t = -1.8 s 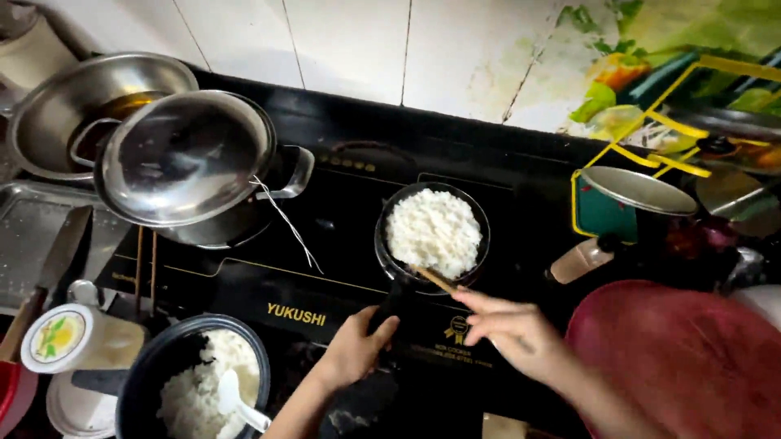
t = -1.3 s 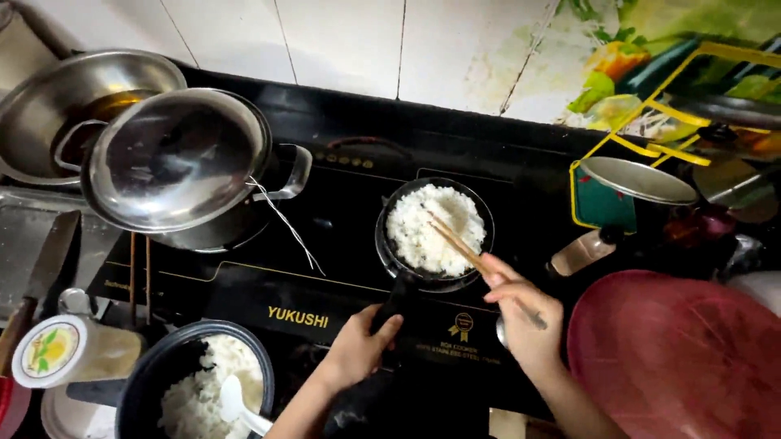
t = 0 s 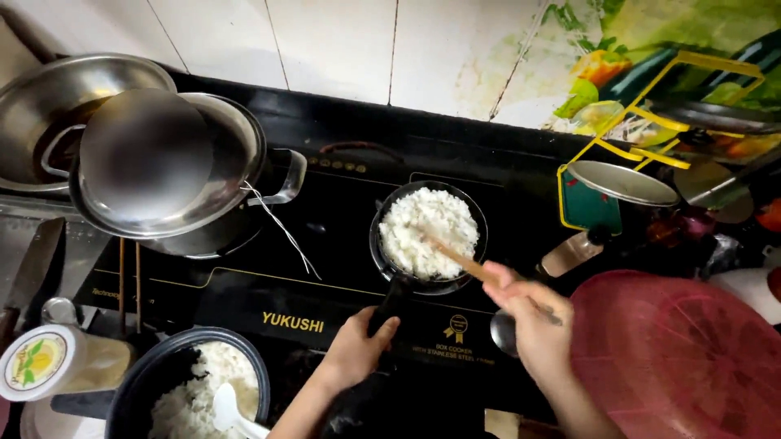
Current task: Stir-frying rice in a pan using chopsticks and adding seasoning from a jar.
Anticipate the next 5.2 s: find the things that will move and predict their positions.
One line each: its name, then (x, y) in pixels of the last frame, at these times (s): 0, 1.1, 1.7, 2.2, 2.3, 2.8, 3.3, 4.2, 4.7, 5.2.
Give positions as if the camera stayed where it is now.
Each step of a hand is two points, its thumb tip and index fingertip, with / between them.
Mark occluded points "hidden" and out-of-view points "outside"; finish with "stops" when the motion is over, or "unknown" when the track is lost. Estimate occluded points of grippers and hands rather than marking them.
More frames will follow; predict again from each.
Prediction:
pair of wooden chopsticks: (488, 277) (486, 298) (468, 263) (484, 264) (496, 253) (518, 258) (511, 250) (496, 219) (519, 229) (515, 252)
left hand: (396, 318)/(393, 326) (396, 318)/(393, 310) (395, 317)/(389, 310) (392, 316)/(397, 326) (354, 312)/(389, 329) (402, 371)/(432, 386) (397, 371)/(427, 384) (380, 315)/(384, 300) stops
right hand: (499, 289)/(497, 300) (492, 317)/(471, 330) (474, 279)/(453, 292) (491, 277)/(474, 289) (508, 259)/(504, 268) (531, 250)/(528, 251) (510, 250)/(506, 249) (505, 211)/(504, 199) (524, 226)/(512, 218) (517, 243)/(509, 234)

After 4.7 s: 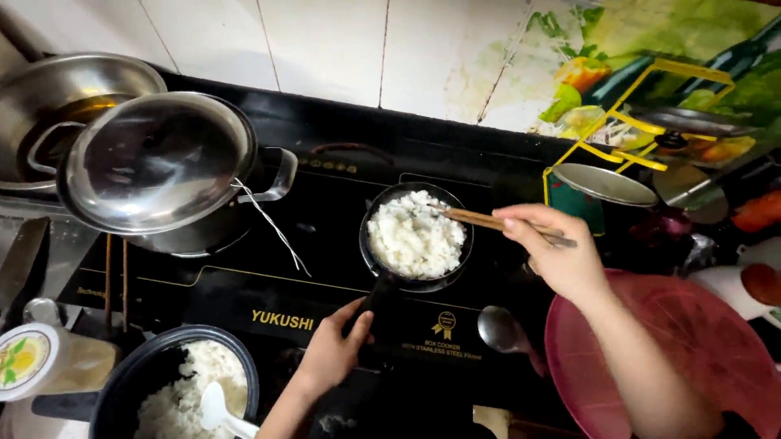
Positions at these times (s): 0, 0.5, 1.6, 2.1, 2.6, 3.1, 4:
pair of wooden chopsticks: (503, 226) (500, 249) (501, 201) (489, 248) (510, 227) (461, 258) (415, 227)
right hand: (508, 223)/(497, 216) (502, 240)/(494, 232) (498, 179)/(500, 159) (492, 234)/(499, 228) (510, 215)/(513, 201) (454, 262)/(448, 253) (410, 221)/(395, 219)

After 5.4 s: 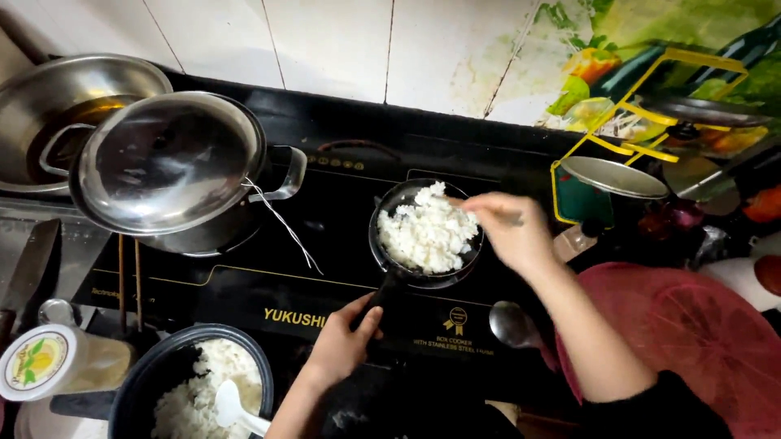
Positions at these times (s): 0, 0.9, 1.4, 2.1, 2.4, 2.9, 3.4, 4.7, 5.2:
pair of wooden chopsticks: (483, 211) (491, 250) (499, 214) (501, 229) (486, 221) (502, 215) (506, 208) (497, 242) (502, 257)
right hand: (471, 209)/(461, 208) (472, 250)/(459, 254) (492, 212)/(479, 211) (493, 225)/(483, 224) (478, 220)/(468, 222) (490, 206)/(484, 203) (493, 201)/(484, 197) (502, 229)/(502, 224) (489, 258)/(480, 254)

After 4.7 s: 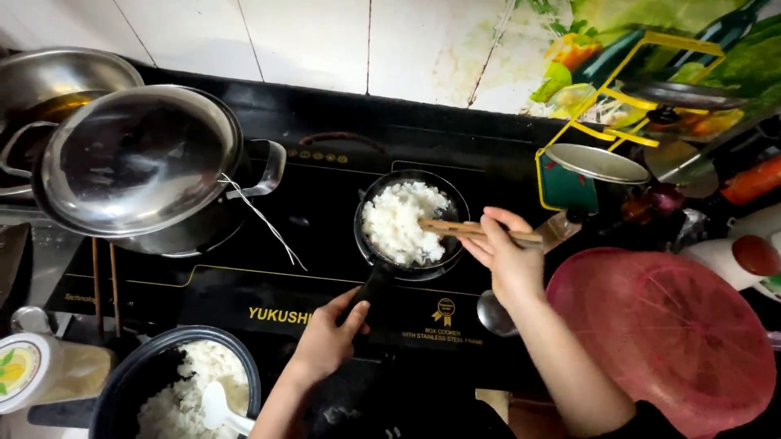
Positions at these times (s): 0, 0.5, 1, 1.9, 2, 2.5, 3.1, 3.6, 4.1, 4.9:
pair of wooden chopsticks: (481, 232) (485, 248) (459, 236) (456, 244) (447, 227) (448, 233) (446, 220) (446, 227) (436, 234) (440, 212)
right hand: (485, 219)/(486, 214) (473, 249)/(463, 244) (454, 239)/(441, 248) (450, 249)/(432, 255) (437, 227)/(421, 237) (444, 236)/(424, 247) (436, 220)/(419, 227) (433, 230)/(417, 236) (432, 231)/(417, 234) (437, 208)/(421, 212)

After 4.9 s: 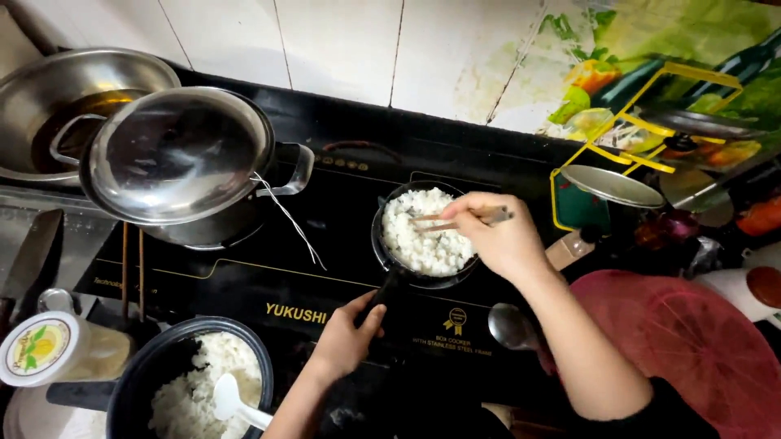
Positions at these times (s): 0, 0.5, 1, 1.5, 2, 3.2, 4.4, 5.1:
pair of wooden chopsticks: (461, 219) (464, 197) (449, 222) (469, 215) (470, 205) (515, 213) (476, 224) (494, 205)
right hand: (459, 216)/(443, 219) (455, 194)/(444, 192) (445, 216)/(432, 214) (458, 212)/(450, 212) (457, 201)/(448, 204) (511, 203)/(505, 195) (464, 218)/(456, 212) (484, 205)/(482, 199)

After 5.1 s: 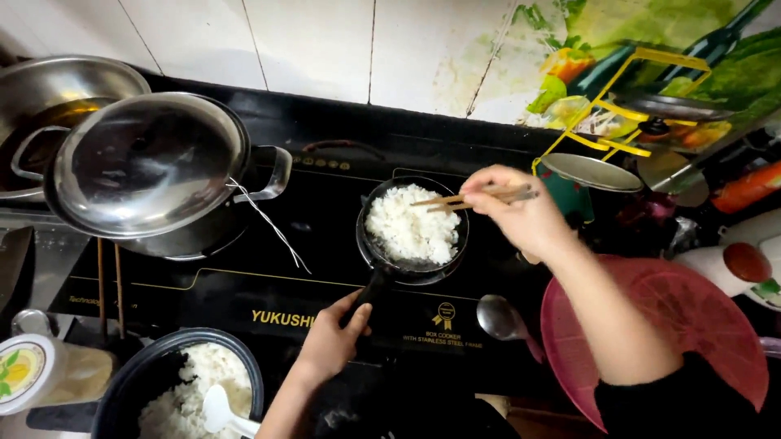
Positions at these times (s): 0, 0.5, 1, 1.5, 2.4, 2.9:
pair of wooden chopsticks: (475, 199) (477, 224) (470, 229) (479, 209) (493, 222) (502, 230)
right hand: (464, 199)/(462, 193) (472, 222)/(464, 219) (459, 230)/(451, 223) (468, 201)/(461, 189) (479, 209)/(473, 203) (497, 212)/(497, 208)

